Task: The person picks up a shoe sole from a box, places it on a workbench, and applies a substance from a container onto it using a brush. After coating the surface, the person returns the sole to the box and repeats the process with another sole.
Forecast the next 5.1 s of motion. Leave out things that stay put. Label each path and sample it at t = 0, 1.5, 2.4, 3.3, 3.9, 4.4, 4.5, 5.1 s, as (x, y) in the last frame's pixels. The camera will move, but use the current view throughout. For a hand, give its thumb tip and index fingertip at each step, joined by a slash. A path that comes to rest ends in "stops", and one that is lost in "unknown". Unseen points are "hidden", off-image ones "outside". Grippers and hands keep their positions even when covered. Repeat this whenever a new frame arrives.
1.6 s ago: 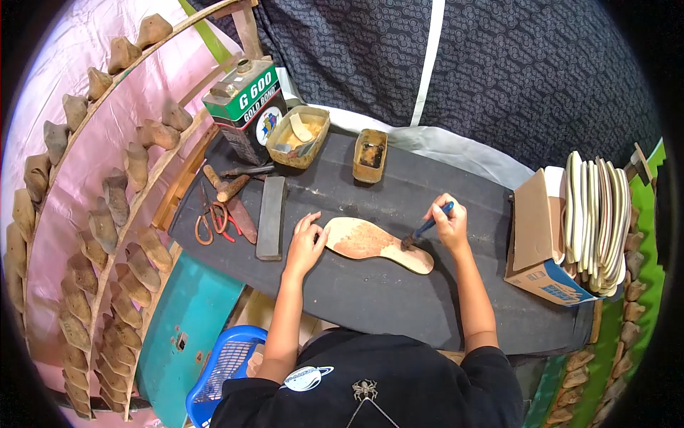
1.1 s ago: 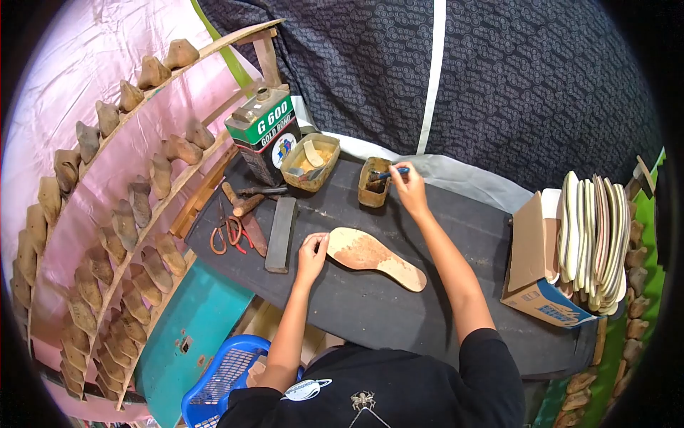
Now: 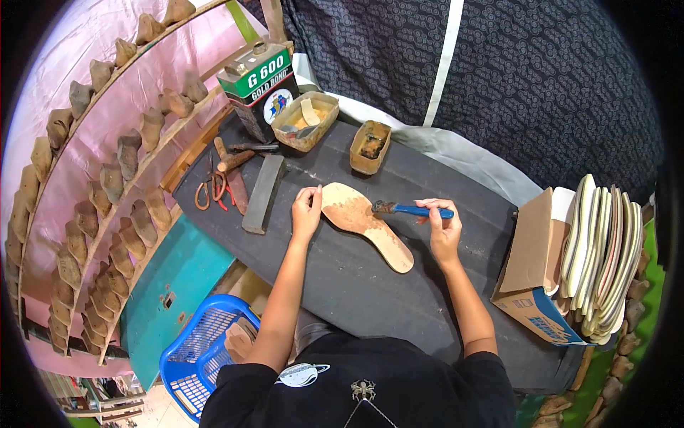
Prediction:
blue-handled glue brush: (411, 211) (394, 242) (422, 251) (400, 232) (406, 230) (420, 240) (410, 232) (426, 236)
right hand: (433, 208)/(429, 205) (403, 243)/(405, 240) (423, 241)/(428, 244) (409, 233)/(412, 232) (417, 228)/(419, 228) (425, 231)/(430, 237) (421, 228)/(424, 232) (434, 221)/(435, 228)

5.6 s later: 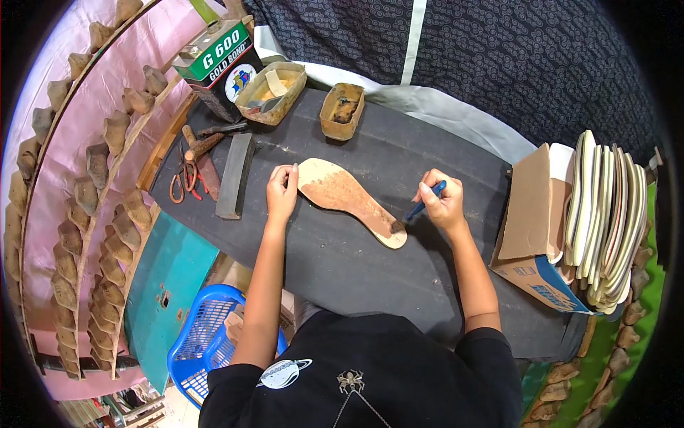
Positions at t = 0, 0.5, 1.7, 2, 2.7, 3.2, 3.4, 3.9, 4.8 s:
blue-handled glue brush: (419, 208) (408, 205) (423, 229) (424, 245) (415, 254) (410, 251) (400, 269) (404, 255) (395, 233)
right hand: (419, 185)/(425, 195) (415, 193)/(420, 197) (429, 222)/(437, 228) (430, 237)/(438, 246) (422, 247)/(428, 255) (416, 247)/(420, 255) (407, 263)/(413, 270) (405, 249)/(412, 257) (404, 217)/(408, 220)

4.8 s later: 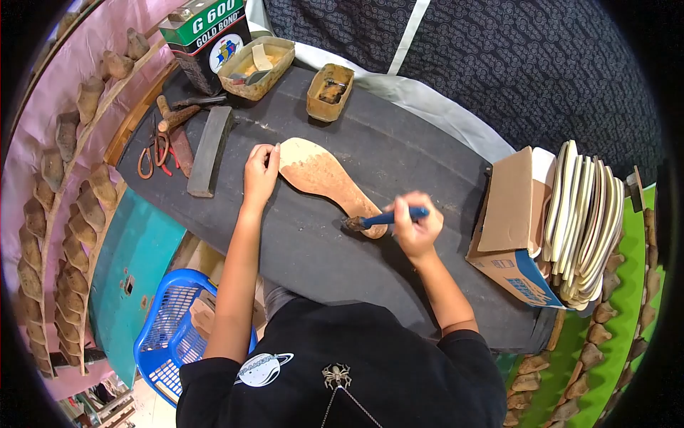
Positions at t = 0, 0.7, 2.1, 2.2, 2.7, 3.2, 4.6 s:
blue-handled glue brush: (385, 218) (394, 216) (394, 233) (390, 222) (397, 218) (396, 219) (349, 87)
tan shoe sole: (332, 183) (332, 181) (331, 182) (331, 182) (332, 182) hidden (314, 171)
right hand: (395, 203)/(399, 206) (406, 196)/(405, 202) (391, 225)/(396, 230) (395, 215)/(399, 222) (408, 207)/(408, 216) (400, 211)/(403, 219) (376, 80)/(383, 71)

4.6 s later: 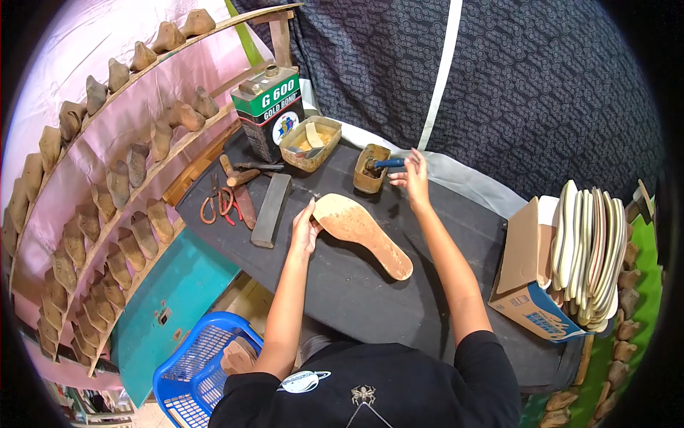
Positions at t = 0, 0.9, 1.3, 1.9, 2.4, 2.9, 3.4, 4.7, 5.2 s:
tan shoe sole: (363, 230) (269, 276) (214, 328) (204, 381) (227, 377) (236, 375) (217, 388) hidden hidden
left hand: (310, 202)/(320, 202) (230, 233)/(238, 239) (179, 292)/(186, 295) (177, 365)/(181, 364) (206, 363)/(209, 365) (218, 365)/(215, 367) (205, 344)/(202, 337) (581, 303)/(588, 288) (604, 317)/(612, 309)
right hand: (408, 158)/(413, 150) (264, 218)/(259, 220) (200, 280)/(202, 282) (212, 353)/(212, 353) (236, 352)/(236, 350) (234, 352)/(235, 349) (236, 349)/(234, 344) (602, 321)/(607, 316) (605, 314)/(603, 314)

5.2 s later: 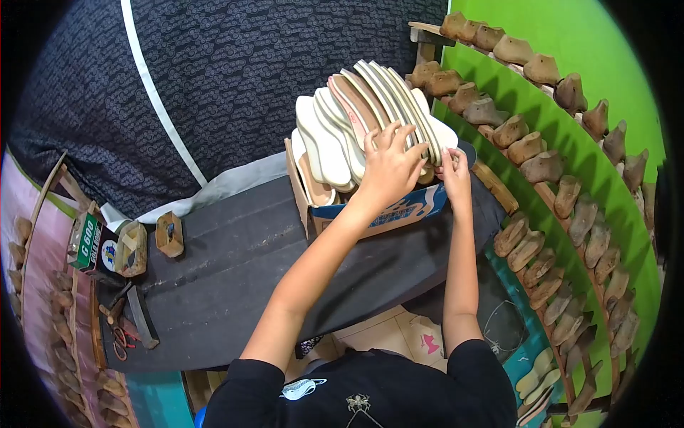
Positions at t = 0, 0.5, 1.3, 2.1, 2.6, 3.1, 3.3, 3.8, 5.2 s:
blue-handled glue brush: (171, 232) (171, 232) (171, 232) (171, 232) (171, 232) (171, 229) (170, 227) (171, 221) (176, 258)
tan shoe sole: (420, 113) (422, 111) (341, 121) (188, 280) (182, 289) (178, 290) (177, 289) (183, 285) (187, 289)
left hand: (420, 162)/(423, 145) (427, 163)/(429, 150) (250, 147)/(301, 116) (156, 304)/(167, 286) (155, 311)/(164, 295) (154, 312)/(161, 296) (150, 309)/(159, 295) (151, 292)/(161, 288) (155, 298)/(162, 293)
right hand: (443, 151)/(447, 152) (437, 144)/(447, 147) (390, 197)/(419, 171) (243, 285)/(232, 262) (209, 249)/(206, 245) (165, 235)/(166, 222) (163, 230)/(165, 224) (170, 216)/(171, 213) (167, 247)/(167, 245)

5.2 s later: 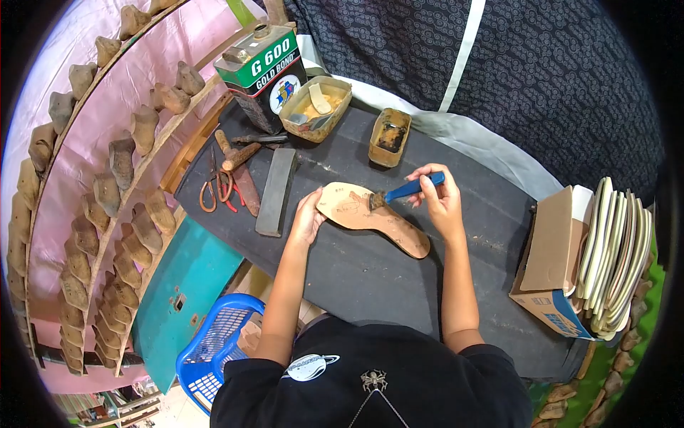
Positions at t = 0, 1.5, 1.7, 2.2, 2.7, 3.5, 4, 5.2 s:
blue-handled glue brush: (407, 189) (401, 184) (391, 186) (398, 183) (414, 186) (416, 188) (431, 198) (457, 218)
right hand: (421, 180)/(419, 173) (426, 178)/(418, 177) (417, 179)/(410, 179) (425, 174)/(417, 174) (440, 171)/(431, 173) (447, 171)/(438, 176) (460, 173)/(451, 182) (470, 195)/(466, 203)

